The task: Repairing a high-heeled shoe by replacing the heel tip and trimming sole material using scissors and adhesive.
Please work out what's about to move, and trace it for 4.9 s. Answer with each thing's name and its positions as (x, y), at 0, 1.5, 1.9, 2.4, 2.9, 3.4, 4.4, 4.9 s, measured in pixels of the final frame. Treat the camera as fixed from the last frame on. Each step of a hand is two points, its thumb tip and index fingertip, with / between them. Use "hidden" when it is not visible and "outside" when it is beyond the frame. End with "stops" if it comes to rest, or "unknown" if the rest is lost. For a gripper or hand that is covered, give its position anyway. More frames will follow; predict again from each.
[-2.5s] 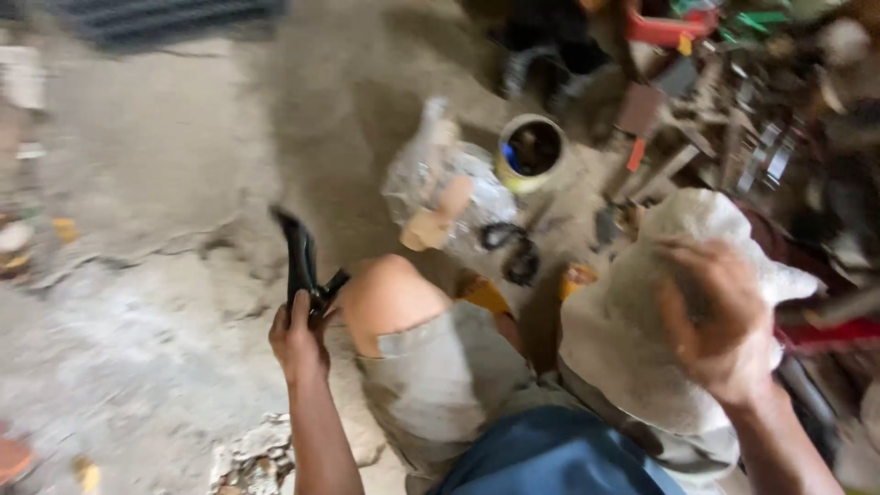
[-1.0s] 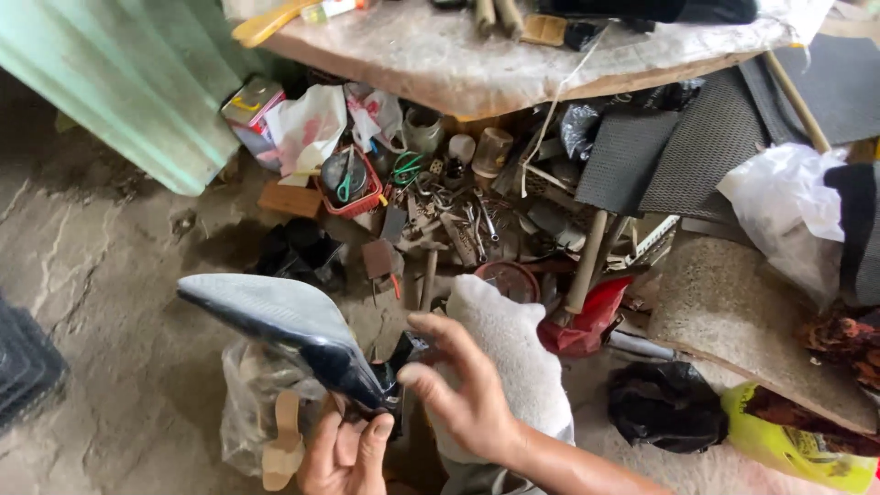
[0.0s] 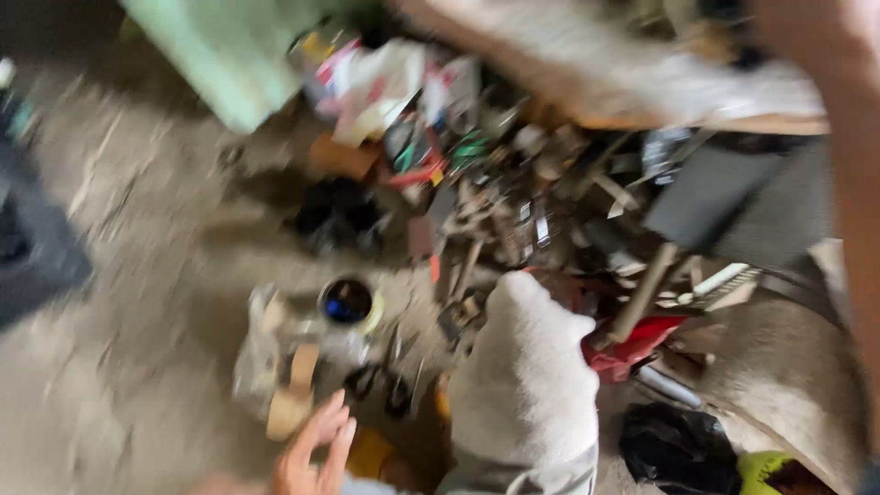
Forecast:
white sandal with clear heel and tan sole: (293, 395) (306, 468) (319, 473) (263, 429) (266, 423) (290, 407) (340, 459) (332, 471)
small dark rubber piece: hidden hidden (521, 331) (521, 331) (521, 331) (512, 307) (391, 381) (400, 409)
left hand: (352, 430)/(339, 404) (280, 471)/(316, 428) (282, 463)/(316, 422) (244, 413)/(253, 390) (252, 409)/(254, 387) (282, 398)/(280, 373) (358, 484)/(315, 418) outside/(313, 437)

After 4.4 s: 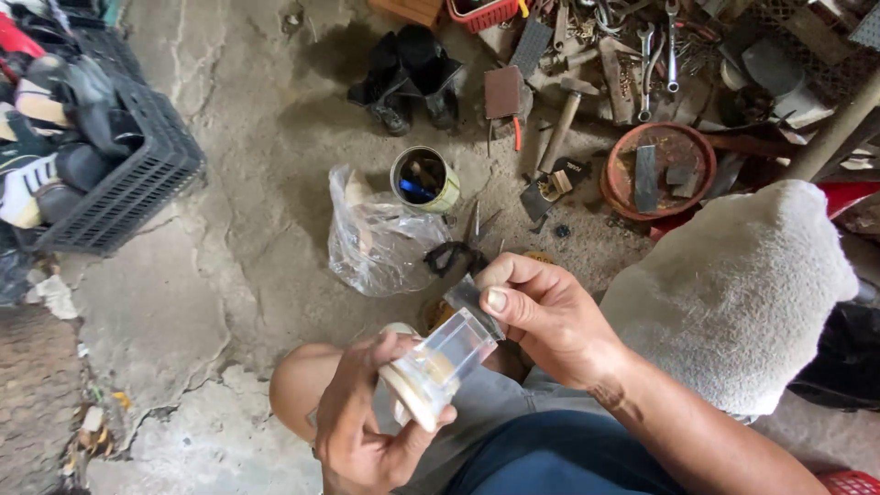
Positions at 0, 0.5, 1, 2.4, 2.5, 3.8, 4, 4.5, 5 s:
white sandal with clear heel and tan sole: (426, 371) (420, 391) (422, 386) (435, 374) (437, 375) (532, 393) (571, 374) (530, 339) (512, 326)
large scissors with black wrapped handles: (462, 247) (462, 247) (462, 247) (462, 247) (462, 247) (462, 247) (462, 247) (461, 262) (468, 266)
small dark rubber piece: (473, 302) (485, 341) (493, 343) (507, 335) (507, 334) (564, 324) (603, 285) (570, 268) (561, 255)
left hand: (446, 402)/(392, 336) (443, 418)/(386, 367) (445, 419)/(385, 360) (457, 400)/(401, 344) (454, 404)/(404, 347) (491, 342)/(537, 342) (511, 295)/(523, 289) (474, 281)/(443, 264) (465, 285)/(438, 265)
right hand: (490, 300)/(484, 303) (502, 345)/(482, 340) (511, 345)/(482, 339) (522, 340)/(507, 332) (519, 343)/(510, 334) (527, 332)/(511, 291) (574, 282)/(572, 261) (553, 274)/(562, 265) (535, 263)/(535, 262)

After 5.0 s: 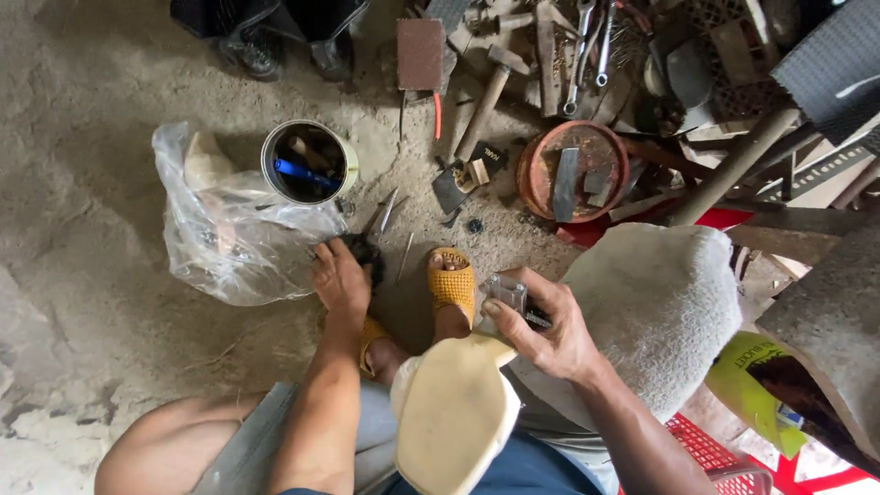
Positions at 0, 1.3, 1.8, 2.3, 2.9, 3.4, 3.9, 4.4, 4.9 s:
white sandal with clear heel and tan sole: (465, 388) outside outside outside outside outside outside outside outside
large scissors with black wrapped handles: (369, 243) (388, 475) (524, 481) outside outside outside (545, 460) (538, 475) (529, 448)
small dark rubber piece: (533, 315) (695, 463) outside outside outside hidden hidden hidden hidden
left hand: (366, 266)/(333, 245) (379, 476)/(380, 428) outside/(448, 445) outside/(494, 446) (451, 479)/(489, 431) (452, 475)/(490, 428) (453, 448)/(476, 398) (455, 451)/(474, 403) (465, 430)/(464, 382)
right hand: (490, 305)/(488, 302) outside/(593, 449) outside/(607, 485) outside outside/(587, 484) outside/(559, 452) (572, 455)/(549, 402) (576, 443)/(541, 398) (549, 423)/(537, 403)

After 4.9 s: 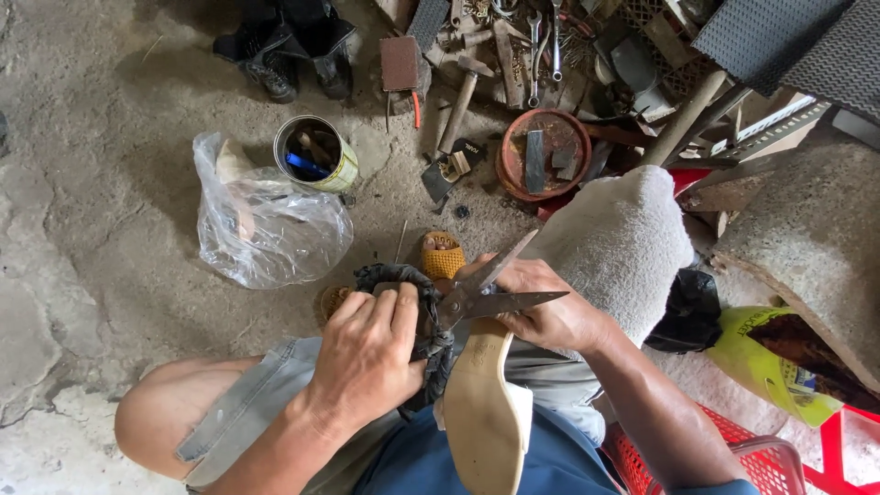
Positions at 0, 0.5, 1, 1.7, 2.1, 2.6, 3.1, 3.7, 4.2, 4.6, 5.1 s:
white sandal with clear heel and tan sole: (483, 396) (526, 339) (457, 255) (417, 263) (333, 381) outside outside (429, 342) (491, 268) (501, 267) (465, 262)
large scissors with black wrapped handles: (450, 308) (297, 274) (308, 252) (300, 135) stops
small dark rubber piece: hidden hidden hidden hidden hidden (489, 305) (551, 445) (500, 311) (584, 259) (548, 227) (532, 237)
left hand: (416, 337)/(408, 283) (313, 305)/(295, 266) (299, 281)/(296, 270) (369, 246)/(358, 214) (424, 332)/(390, 285) (441, 454)/(394, 398) outside/(432, 462) (390, 395)/(376, 347) (507, 305)/(478, 204) (511, 303)/(495, 215) (484, 303)/(471, 242)
right hand: (483, 314)/(467, 292) (489, 255)/(473, 242) (472, 232)/(474, 205) (463, 213)/(457, 186) (444, 309)/(419, 248) (497, 306)/(471, 282) (559, 474)/(534, 430) (510, 343)/(482, 304) (608, 318)/(551, 236) (562, 294)/(543, 231) (542, 292)/(529, 221)

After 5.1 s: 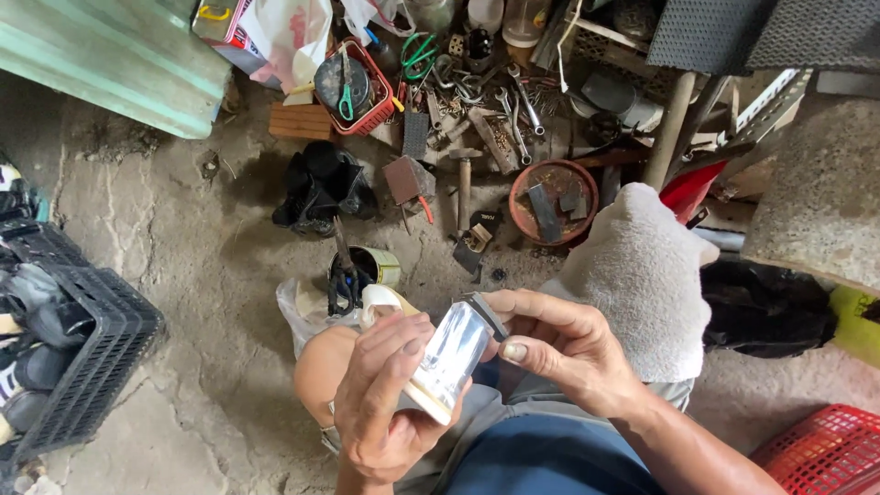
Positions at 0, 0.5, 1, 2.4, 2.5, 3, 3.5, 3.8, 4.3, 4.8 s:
white sandal with clear heel and tan sole: (433, 355) (444, 352) (454, 334) (459, 376) (450, 362) (433, 341) (442, 331) (438, 320) (448, 348) (436, 351)
small dark rubber piece: (488, 315) (504, 315) (507, 304) (512, 333) (503, 328) (487, 310) (497, 301) (492, 297) (489, 299) (492, 311)
left hand: (468, 375)/(420, 345) (469, 370)/(430, 322) (475, 357)/(444, 293) (504, 402)/(477, 366) (474, 391)/(447, 332) (457, 355)/(424, 297) (467, 353)/(435, 293) (450, 351)/(417, 289) (469, 365)/(441, 312) (466, 323)/(440, 269)
right hand: (508, 354)/(484, 302) (525, 326)/(486, 302) (523, 310)/(490, 297) (524, 343)/(501, 330) (524, 339)/(490, 319) (503, 331)/(473, 301) (524, 317)/(481, 293) (516, 326)/(477, 291) (510, 333)/(478, 294) (505, 323)/(478, 302)

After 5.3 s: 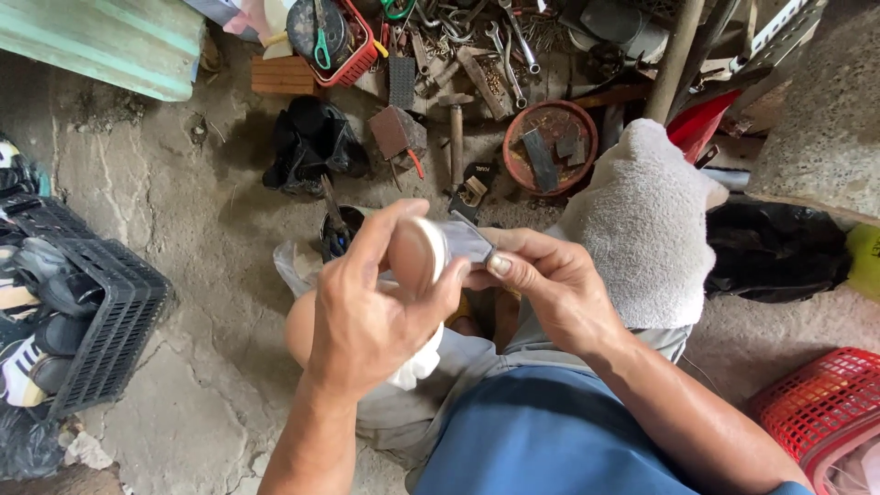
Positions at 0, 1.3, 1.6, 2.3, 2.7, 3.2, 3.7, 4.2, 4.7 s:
white sandal with clear heel and tan sole: (429, 282) (326, 330) (321, 341) (328, 299) (331, 301) (336, 337) (362, 388) (376, 396) (370, 396)
small dark rubber piece: (472, 228) (456, 288) (448, 285) (444, 270) stops
long dark rubber strip: (539, 159) (539, 159) (539, 159) (539, 159) (529, 151) (449, 186) (416, 302) (431, 354) (456, 358)
left hand: (462, 274)/(423, 208) (287, 331)/(284, 292) (272, 345)/(280, 299) (315, 312)/(300, 280) (326, 315)/(307, 284) (332, 344)/(308, 314) (397, 403)/(326, 382) (416, 409)/(344, 401) (414, 406)/(354, 401)
right hand: (496, 267)/(472, 237) (473, 285)/(477, 284) (473, 293)/(474, 291) (529, 156)/(536, 145) (535, 164)/(547, 135) (473, 171)/(479, 160) (435, 307)/(429, 282) (430, 343)/(409, 322) (444, 336)/(413, 340)

